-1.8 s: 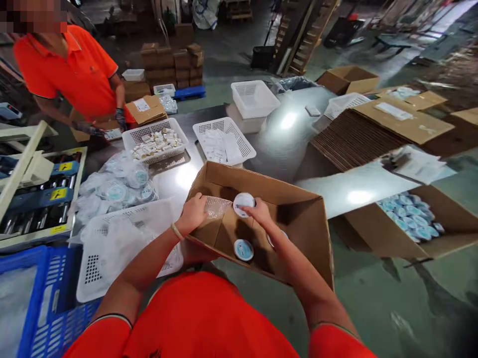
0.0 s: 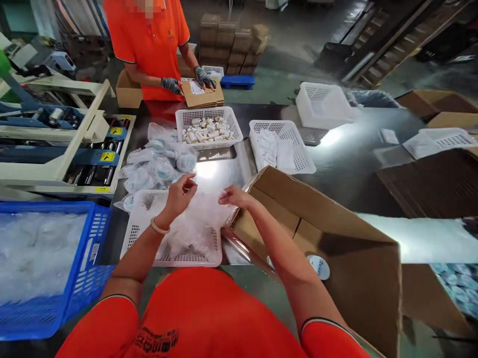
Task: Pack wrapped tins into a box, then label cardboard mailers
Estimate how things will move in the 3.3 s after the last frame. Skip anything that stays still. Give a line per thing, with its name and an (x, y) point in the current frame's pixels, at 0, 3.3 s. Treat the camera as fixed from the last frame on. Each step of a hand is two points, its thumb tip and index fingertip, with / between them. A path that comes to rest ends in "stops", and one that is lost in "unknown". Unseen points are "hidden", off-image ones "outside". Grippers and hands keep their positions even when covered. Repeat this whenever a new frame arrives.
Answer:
round white tin with blue label: (317, 266) (292, 214)
clear bubble wrap pouch: (207, 207) (295, 210)
left hand: (195, 188)/(196, 177) (276, 221)/(282, 216)
right hand: (215, 203)/(222, 204) (311, 223)/(308, 212)

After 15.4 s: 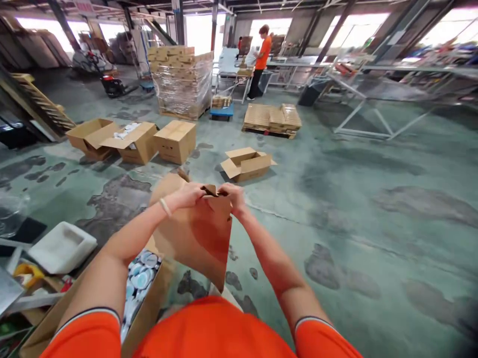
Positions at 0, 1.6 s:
large brown cardboard box: (196, 227) (241, 119)
left hand: (200, 196)/(203, 198) (239, 140)/(236, 134)
right hand: (213, 194)/(216, 197) (254, 122)/(251, 121)

